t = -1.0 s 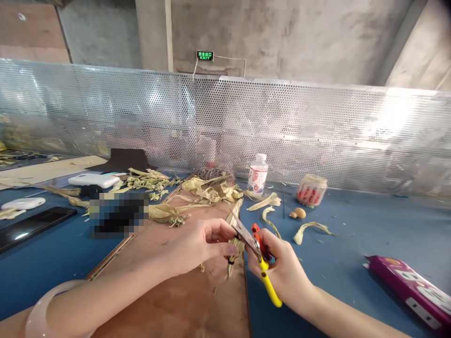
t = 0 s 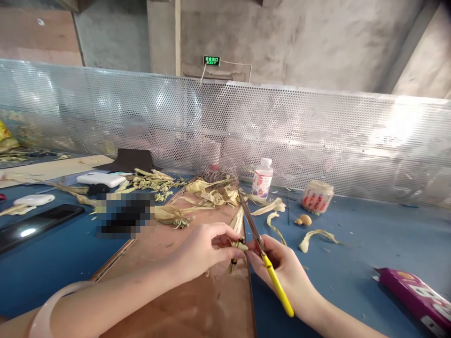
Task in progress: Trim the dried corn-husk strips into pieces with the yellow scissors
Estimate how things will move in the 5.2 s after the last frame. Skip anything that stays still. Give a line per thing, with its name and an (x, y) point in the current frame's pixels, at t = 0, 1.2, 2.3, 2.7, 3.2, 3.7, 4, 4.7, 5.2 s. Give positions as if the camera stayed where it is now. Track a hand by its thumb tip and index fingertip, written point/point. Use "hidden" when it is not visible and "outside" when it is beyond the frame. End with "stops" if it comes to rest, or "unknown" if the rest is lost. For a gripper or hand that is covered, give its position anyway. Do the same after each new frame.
yellow and red scissors: (265, 256) (267, 240) (264, 241) (265, 241) (264, 241) (265, 241) (264, 239) (273, 233) (270, 233)
small tied corn-husk bundle: (238, 248) (230, 220) (228, 223) (228, 222) (228, 220) (228, 220) (228, 220) (229, 218) (225, 214)
left hand: (245, 255)/(241, 243) (230, 221)/(227, 217) (231, 225)/(230, 217) (230, 224)/(229, 215) (229, 224)/(229, 214) (229, 223)/(229, 215) (229, 224)/(228, 216) (227, 219)/(224, 216) (223, 214)/(223, 211)
right hand: (244, 257)/(252, 260) (258, 240)/(268, 242) (266, 247)/(269, 239) (265, 247)/(271, 243) (265, 246)/(271, 243) (265, 244)/(269, 238) (266, 243)/(269, 238) (265, 231)/(275, 235) (265, 236)/(273, 235)

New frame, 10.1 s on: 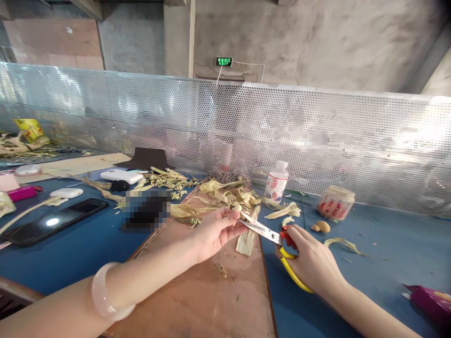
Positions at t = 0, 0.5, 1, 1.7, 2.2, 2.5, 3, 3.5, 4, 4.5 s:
yellow and red scissors: (279, 242) (280, 242) (279, 243) (279, 244) (278, 242) (280, 241) (278, 243) (279, 243) (295, 237) (297, 248)
small tied corn-husk bundle: (239, 213) (240, 214) (238, 213) (238, 213) (238, 212) (239, 211) (241, 213) (242, 215) (243, 211) (248, 219)
left hand: (241, 212)/(234, 215) (242, 215)/(238, 216) (239, 212)/(233, 216) (241, 213)/(232, 216) (240, 212)/(233, 215) (240, 212)/(234, 213) (242, 216)/(235, 216) (244, 220)/(240, 220) (242, 215)/(239, 216) (243, 222)/(247, 219)
right hand: (281, 246)/(284, 239) (280, 247)/(286, 243) (280, 249)/(285, 241) (282, 247)/(284, 242) (278, 245)/(284, 242) (281, 244)/(284, 241) (281, 247)/(282, 240) (283, 246)/(282, 240) (282, 235)/(298, 243) (287, 243)/(295, 239)

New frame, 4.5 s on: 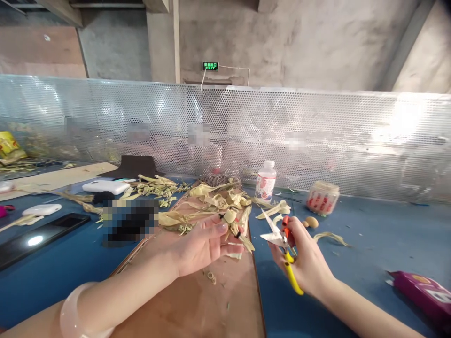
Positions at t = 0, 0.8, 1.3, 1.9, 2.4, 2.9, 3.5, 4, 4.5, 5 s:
yellow and red scissors: (285, 248) (275, 225) (271, 226) (267, 230) (275, 238) (272, 242) (298, 225) (301, 227) (295, 246) (287, 247)
small tied corn-husk bundle: (232, 223) (234, 235) (233, 243) (188, 247) (183, 240) (184, 234) (194, 227) (197, 229) (215, 263) (210, 263)
left hand: (227, 227)/(231, 224) (235, 231)/(232, 227) (234, 246)/(233, 234) (192, 247)/(194, 236) (184, 242)/(188, 238) (186, 240)/(191, 231) (190, 234)/(196, 225) (196, 239)/(203, 230) (215, 271)/(217, 268) (210, 274)/(217, 267)
right hand: (275, 243)/(282, 239) (271, 231)/(279, 223) (267, 236)/(274, 225) (270, 239)/(277, 229) (281, 248)/(286, 236) (281, 249)/(282, 242) (301, 238)/(308, 231) (301, 242)/(312, 233) (306, 259)/(306, 251) (299, 261)/(306, 252)

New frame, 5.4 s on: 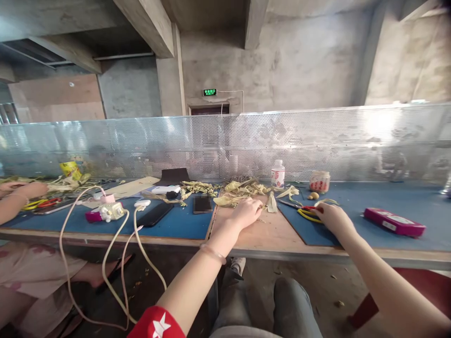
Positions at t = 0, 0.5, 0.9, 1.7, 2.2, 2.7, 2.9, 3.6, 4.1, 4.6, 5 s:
yellow and red scissors: (301, 209) (302, 209) (303, 209) (299, 198) (267, 180) (269, 189) (260, 194) (262, 196) (262, 197) (266, 195) (266, 195)
small tied corn-husk bundle: (261, 207) (260, 203) (250, 194) (239, 190) (237, 191) (248, 202) (249, 203) (252, 204) stops
left hand: (262, 210)/(264, 209) (260, 206)/(263, 205) (253, 198)/(254, 192) (242, 190)/(241, 188) (240, 191)/(237, 186) (251, 203)/(252, 197) stops

